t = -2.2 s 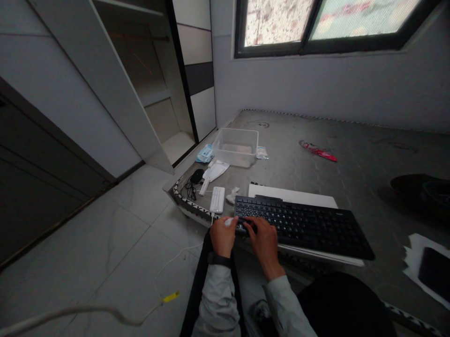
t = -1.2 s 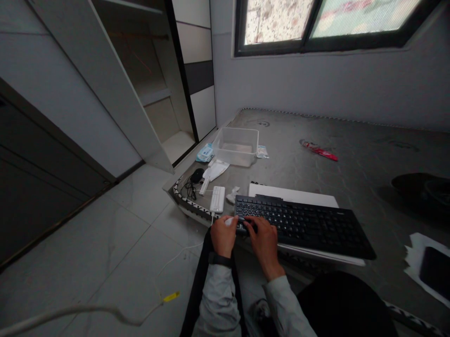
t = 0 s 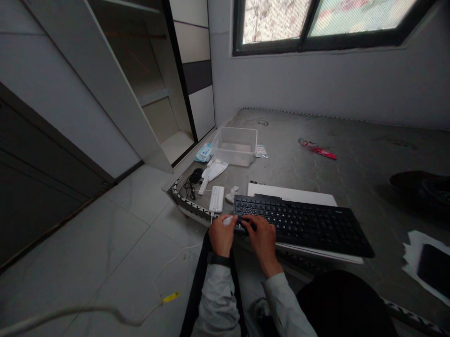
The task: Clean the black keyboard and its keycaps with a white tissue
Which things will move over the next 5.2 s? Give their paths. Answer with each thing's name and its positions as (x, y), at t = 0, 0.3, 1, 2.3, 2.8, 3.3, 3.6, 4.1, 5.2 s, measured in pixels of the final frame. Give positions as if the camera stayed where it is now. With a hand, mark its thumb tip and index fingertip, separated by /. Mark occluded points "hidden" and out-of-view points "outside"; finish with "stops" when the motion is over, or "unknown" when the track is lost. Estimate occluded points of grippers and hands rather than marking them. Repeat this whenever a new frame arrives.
black keycap: (240, 220) (241, 220) (241, 220) (242, 220) (241, 220) (241, 219) (241, 218) (251, 219) (266, 232)
right hand: (244, 221)/(243, 219) (244, 221)/(245, 218) (244, 220)/(244, 219) (246, 219)/(245, 219) (245, 219)/(245, 220) (244, 221)/(244, 219) (246, 218)/(246, 219) (254, 218)/(254, 219) (272, 238)/(269, 237)

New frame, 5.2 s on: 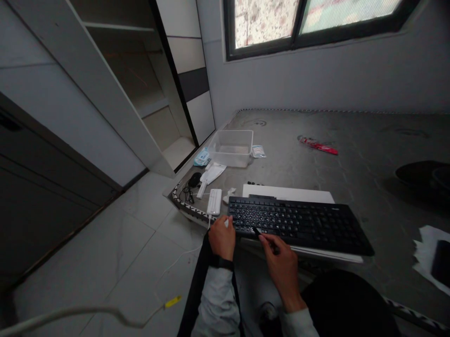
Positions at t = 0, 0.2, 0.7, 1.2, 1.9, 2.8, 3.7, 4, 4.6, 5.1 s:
crumpled white tissue: (226, 223) (225, 223) (221, 222) (239, 245) (277, 292) (270, 258) hidden hidden hidden hidden
black keycap: (257, 232) (258, 233) (259, 234) (270, 242) (308, 279) (297, 255) (298, 256) (299, 258) (300, 260) (305, 262)
left hand: (230, 217)/(231, 220) (229, 216)/(230, 221) (228, 218)/(229, 218) (246, 223)/(246, 221) (304, 271)/(296, 264) (291, 250)/(292, 249) (281, 261)/(293, 252) (280, 260)/(292, 252) (279, 261)/(295, 255) (286, 266)/(303, 256)
right hand: (261, 238)/(260, 238) (263, 239)/(262, 239) (264, 240)/(263, 240) (277, 244)/(271, 247) (325, 279)/(305, 265) (303, 262)/(295, 246) (307, 263)/(297, 246) (313, 265)/(301, 249) (311, 263)/(300, 250) (315, 262)/(303, 248)

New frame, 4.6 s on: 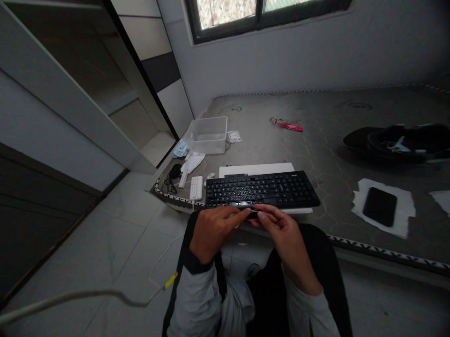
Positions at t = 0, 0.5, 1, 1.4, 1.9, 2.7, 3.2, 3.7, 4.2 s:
crumpled white tissue: hidden hidden (235, 215) (238, 223) (241, 226) (241, 227) (242, 228) (241, 227) (234, 213)
left hand: (239, 220)/(250, 212) (243, 221)/(254, 211) (252, 213)/(251, 206) (255, 211)/(253, 205) (256, 210)/(255, 203) (255, 208)/(256, 203) (257, 213)/(257, 205) (255, 211)/(255, 205) (250, 208)/(252, 205)
right hand: (258, 213)/(254, 207) (260, 212)/(255, 205) (264, 210)/(261, 201) (268, 210)/(265, 202) (264, 211)/(261, 203) (264, 211)/(261, 201) (266, 212)/(261, 201) (264, 214)/(259, 201) (261, 212)/(257, 202)

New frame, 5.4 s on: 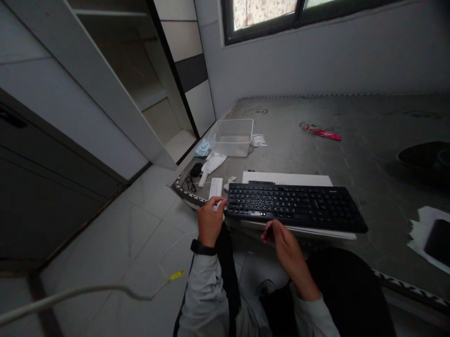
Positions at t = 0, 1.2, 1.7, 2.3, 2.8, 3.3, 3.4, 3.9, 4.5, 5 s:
crumpled white tissue: (217, 206) (224, 206) (223, 206) (225, 207) (227, 209) stops
black keycap: (270, 231) (235, 206) (236, 207) (235, 209) hidden hidden hidden hidden hidden hidden
left hand: (226, 201)/(227, 202) (229, 203)/(231, 202) (228, 203)/(230, 203) (228, 205)/(230, 204) (228, 206)/(230, 206) stops
right hand: (273, 221)/(265, 230) (237, 204)/(237, 205) (238, 205)/(238, 205) (238, 204)/(238, 206) (240, 209)/(239, 210) (240, 210)/(238, 213) (240, 210)/(239, 213) (239, 210)/(237, 212) (242, 214)/(236, 210) (244, 215)/(236, 208)

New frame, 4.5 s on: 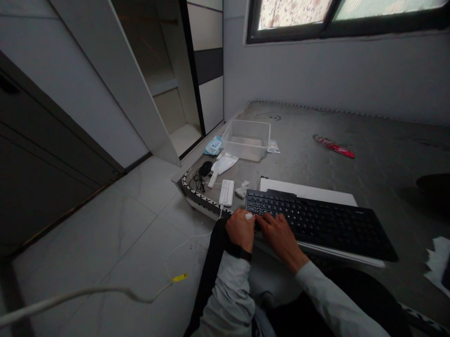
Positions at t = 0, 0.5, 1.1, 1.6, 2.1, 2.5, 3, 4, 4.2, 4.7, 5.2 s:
crumpled white tissue: (248, 216) (249, 219) (248, 219) (248, 219) (251, 225) (251, 225) (251, 225) (249, 227) (251, 227) hidden hidden
left hand: (250, 215)/(249, 218) (249, 216)/(250, 217) (251, 215)/(253, 210) (250, 217)/(252, 212) (249, 223)/(253, 214) (249, 224)/(252, 214) (249, 224)/(251, 215) (248, 226)/(251, 214) (249, 226)/(251, 214) (248, 221)/(249, 215) (248, 220)/(248, 214)
right hand: (263, 225)/(256, 219) (265, 226)/(256, 217) (266, 225)/(257, 216) (266, 224)/(257, 215) (264, 224)/(256, 214) (263, 222)/(254, 215) (261, 220)/(253, 216) (276, 244)/(270, 237) (273, 253)/(266, 246) (277, 249)/(271, 243) (278, 249)/(271, 243)

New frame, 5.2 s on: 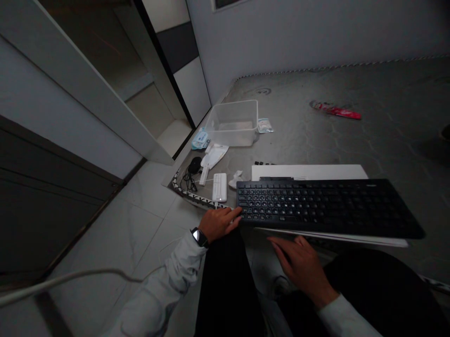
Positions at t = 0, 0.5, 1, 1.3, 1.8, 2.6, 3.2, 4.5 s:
left hand: (239, 219)/(240, 211) (237, 220)/(240, 211) (238, 219)/(240, 211) (237, 219)/(241, 211) (236, 218)/(237, 213) (238, 220)/(238, 211) (238, 219)/(238, 211) (241, 229)/(238, 212)
right hand: (276, 247)/(268, 241) (276, 247)/(269, 240) (276, 246)/(269, 241) (276, 246)/(269, 240) (271, 244)/(263, 238) (257, 217)/(243, 210) (254, 210)/(243, 208) (255, 208)/(243, 209)

